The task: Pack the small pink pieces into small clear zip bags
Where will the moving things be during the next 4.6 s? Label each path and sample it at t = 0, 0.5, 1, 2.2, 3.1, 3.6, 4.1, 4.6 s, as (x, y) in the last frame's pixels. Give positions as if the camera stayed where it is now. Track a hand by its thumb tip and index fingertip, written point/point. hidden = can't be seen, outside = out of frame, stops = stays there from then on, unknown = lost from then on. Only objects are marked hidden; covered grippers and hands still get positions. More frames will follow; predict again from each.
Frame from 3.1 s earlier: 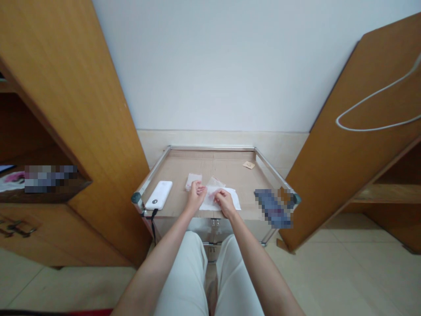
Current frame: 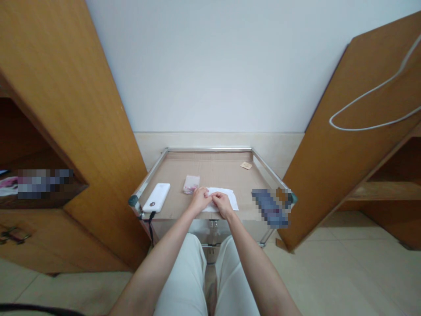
left hand: (209, 197)/(207, 199) (209, 197)/(208, 198) (208, 196)/(207, 200) (210, 201)/(209, 193) (211, 206)/(210, 190) (209, 203)/(207, 189) (209, 203)/(205, 189) (204, 200)/(200, 189)

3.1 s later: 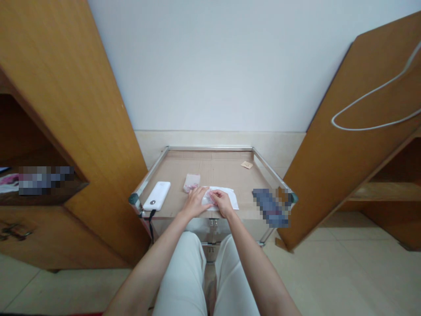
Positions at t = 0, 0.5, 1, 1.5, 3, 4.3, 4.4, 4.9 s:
left hand: (211, 205)/(210, 189) (209, 202)/(207, 188) (209, 202)/(205, 188) (204, 199)/(200, 188) stops
right hand: (211, 193)/(210, 195) (211, 194)/(211, 195) (210, 193)/(208, 197) (212, 191)/(210, 191) (208, 188)/(207, 189) (210, 195)/(208, 198) (211, 194)/(208, 197) (203, 189)/(202, 193)

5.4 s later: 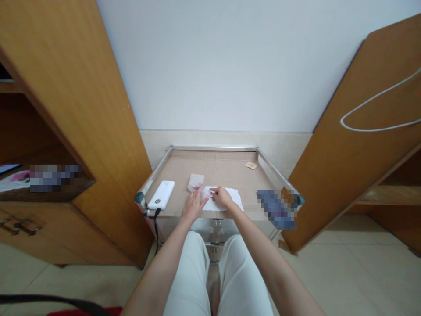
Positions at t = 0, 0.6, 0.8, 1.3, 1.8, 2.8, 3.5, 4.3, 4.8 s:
small pink pieces: (212, 197) (212, 197) (212, 197) (212, 197) (212, 197) (211, 198) (206, 192) hidden hidden
right hand: (215, 195)/(209, 191) (212, 186)/(211, 187) (207, 188)/(207, 192) (213, 194)/(209, 193) (212, 187)/(212, 187) (212, 197)/(211, 198) (208, 188)/(205, 193) (215, 197)/(213, 198) (206, 191)/(206, 194)

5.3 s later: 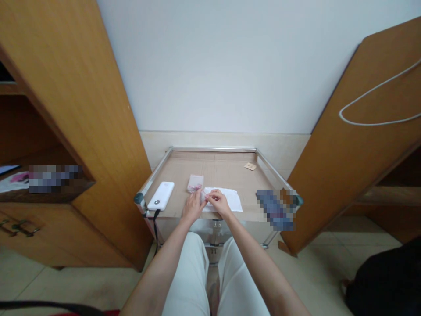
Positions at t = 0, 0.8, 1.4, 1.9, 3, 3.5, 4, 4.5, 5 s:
small clear zip bag: (204, 197) (205, 200) (206, 202) (207, 201) (208, 205) stops
small pink pieces: hidden (202, 206) (205, 207) (206, 207) (208, 211) (208, 212) (208, 212) (208, 209) (209, 208)
left hand: (207, 200)/(203, 190) (207, 188)/(207, 193) (205, 190)/(204, 192) (205, 192)/(204, 193) (207, 194)/(206, 197) (208, 196)/(207, 198) (210, 197)/(208, 199) (210, 196)/(208, 199) (208, 192)/(207, 195)
right hand: (207, 197)/(207, 198) (215, 192)/(214, 194) (214, 191)/(214, 195) (214, 192)/(215, 195) (214, 194)/(214, 199) (212, 196)/(212, 199) (210, 197)/(210, 200) (211, 196)/(210, 198) (212, 192)/(209, 194)

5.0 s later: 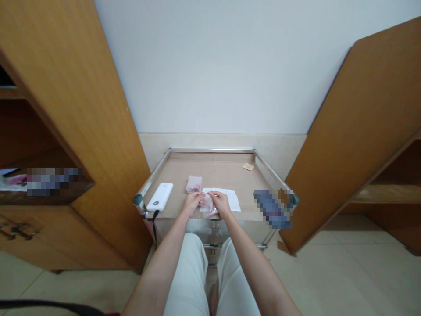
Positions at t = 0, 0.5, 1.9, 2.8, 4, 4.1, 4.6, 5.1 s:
small clear zip bag: (208, 205) (208, 197) (202, 186) (195, 185) stops
small pink pieces: (207, 208) (206, 202) (199, 191) (197, 188) stops
left hand: (206, 193)/(205, 196) (207, 196)/(205, 200) (201, 189)/(199, 181) (191, 182)/(192, 179) (185, 256)/(187, 254) (184, 258)/(185, 256) (175, 298)/(180, 297) (179, 315)/(187, 315)
right hand: (210, 193)/(207, 194) (218, 188)/(213, 188) (213, 195)/(213, 193) (213, 194)/(213, 193) (242, 242)/(240, 245) (243, 243)/(240, 246) (242, 275)/(239, 268) (241, 281)/(237, 274)

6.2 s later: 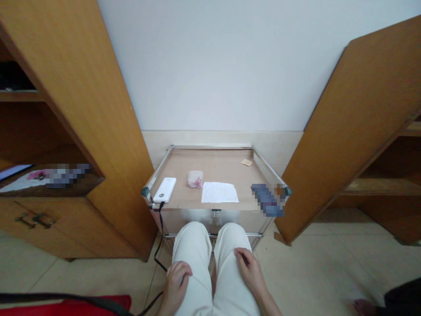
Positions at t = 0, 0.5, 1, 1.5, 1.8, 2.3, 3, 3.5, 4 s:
small clear zip bag: (195, 179) (195, 179) (195, 179) (195, 179) (195, 179) (197, 179) (201, 176) (207, 185) (208, 186)
left hand: (186, 273)/(191, 277) (185, 246)/(192, 243) (210, 206)/(210, 196) (208, 204)/(208, 196) (199, 183)/(201, 177) (199, 180)/(199, 182) (193, 174)/(193, 174) (202, 184)/(198, 178) (209, 185)/(210, 185)
right hand: (238, 254)/(234, 251) (243, 238)/(240, 231) (235, 206)/(234, 198) (234, 206)/(232, 198) unknown

